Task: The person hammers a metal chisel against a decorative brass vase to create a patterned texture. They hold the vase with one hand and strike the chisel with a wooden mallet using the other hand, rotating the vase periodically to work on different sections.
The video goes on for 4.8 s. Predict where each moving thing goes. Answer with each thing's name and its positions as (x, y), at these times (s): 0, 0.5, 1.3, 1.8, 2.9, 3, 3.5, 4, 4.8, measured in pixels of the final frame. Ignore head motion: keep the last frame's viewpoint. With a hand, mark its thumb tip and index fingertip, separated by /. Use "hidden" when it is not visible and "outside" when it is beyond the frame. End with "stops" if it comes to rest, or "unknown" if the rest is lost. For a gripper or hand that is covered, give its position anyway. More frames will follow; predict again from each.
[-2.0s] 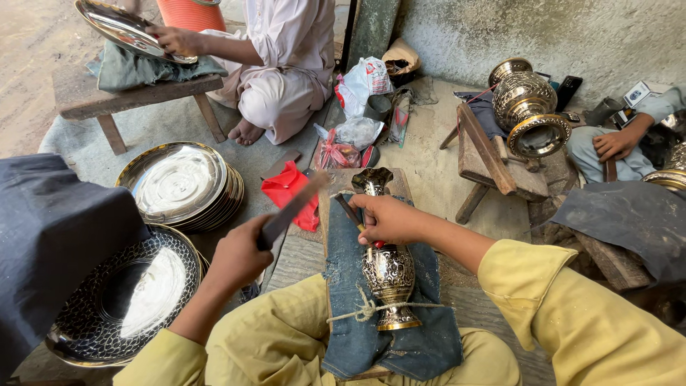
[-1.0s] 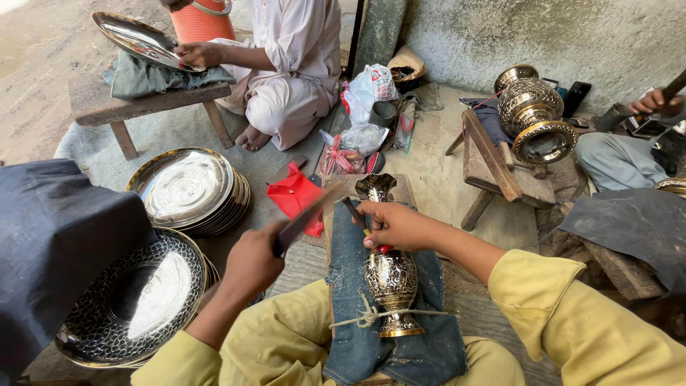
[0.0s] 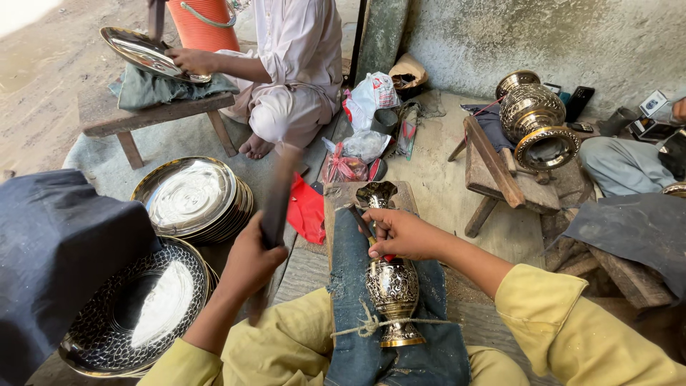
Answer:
wooden mallet stick: (271, 234) (277, 233) (277, 225) (276, 239) (285, 230) (285, 220) (289, 209) (295, 222) (309, 195)
metal chisel: (364, 228) (367, 229) (370, 229) (371, 230) (375, 225) (376, 226) (379, 226) (382, 225) (387, 227)
left hand: (280, 251)/(276, 215) (280, 249)/(289, 216) (282, 245)/(284, 202) (280, 244)/(289, 211) (284, 231)/(297, 197) (289, 230)/(297, 190) (289, 229)/(300, 191) (295, 222)/(309, 190) (308, 210)/(316, 175)
right hand: (371, 256)/(360, 229) (372, 256)/(362, 229) (373, 255)/(364, 233) (374, 257)/(366, 234) (377, 251)/(368, 233) (378, 252)/(370, 232) (380, 254)/(371, 231) (381, 253)/(374, 232) (386, 250)/(377, 230)

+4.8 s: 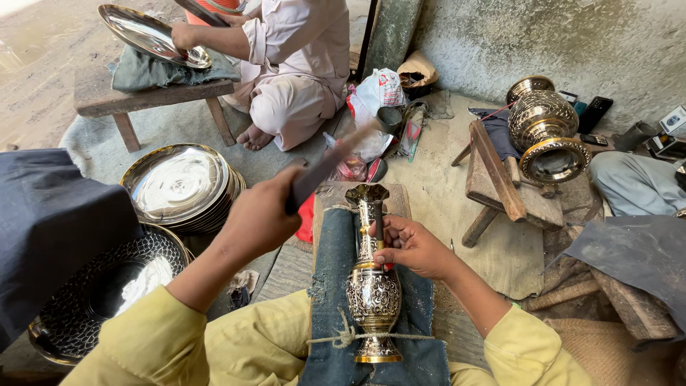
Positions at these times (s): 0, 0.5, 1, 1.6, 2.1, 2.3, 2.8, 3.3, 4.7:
wooden mallet stick: (295, 196) (298, 195) (280, 211) (316, 186) (324, 187) (328, 179) (319, 197) (312, 190) (256, 360)
metal chisel: (379, 233) (381, 232) (385, 233) (388, 231) (391, 230) (392, 231) (395, 232) (396, 233) (412, 344)
left hand: (293, 212)/(304, 175) (286, 214)/(309, 194) (290, 208)/(312, 182) (305, 198)/(321, 178) (308, 196)/(324, 185) (311, 196)/(329, 182) (322, 191)/(333, 182) (330, 187)/(344, 182) (256, 378)/(248, 344)
right hand: (376, 258)/(369, 235) (377, 259)/(372, 236) (379, 258)/(375, 237) (383, 254)/(376, 235) (386, 254)/(380, 236) (385, 256)/(382, 237) (387, 257)/(385, 238) (390, 257)/(386, 237) (408, 345)/(407, 333)

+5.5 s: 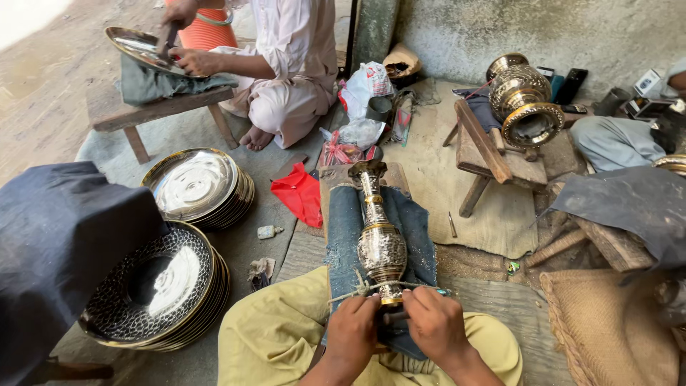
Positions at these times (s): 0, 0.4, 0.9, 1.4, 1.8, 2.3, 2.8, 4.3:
wooden mallet stick: (318, 357) (317, 368) (275, 319) (278, 243) (271, 207) (270, 209) (274, 200) (282, 188)
metal chisel: (399, 315) (433, 243) (370, 199) (360, 206) (359, 207) (361, 204) (361, 204) (364, 198)
left hand: (377, 316)/(380, 300) (307, 364)/(301, 360) (286, 330)/(274, 305) (287, 265)/(282, 233) (280, 222)/(277, 190) (272, 221)/(286, 188) (274, 222)/(285, 184) (281, 204)/(294, 169)
right hand: (412, 307)/(406, 295) (433, 256)/(422, 245) (369, 214)/(363, 198) (366, 232)/(351, 201) (362, 229)/(353, 198) (363, 228)/(354, 200) (362, 227)/(353, 202) (366, 223)/(357, 200)

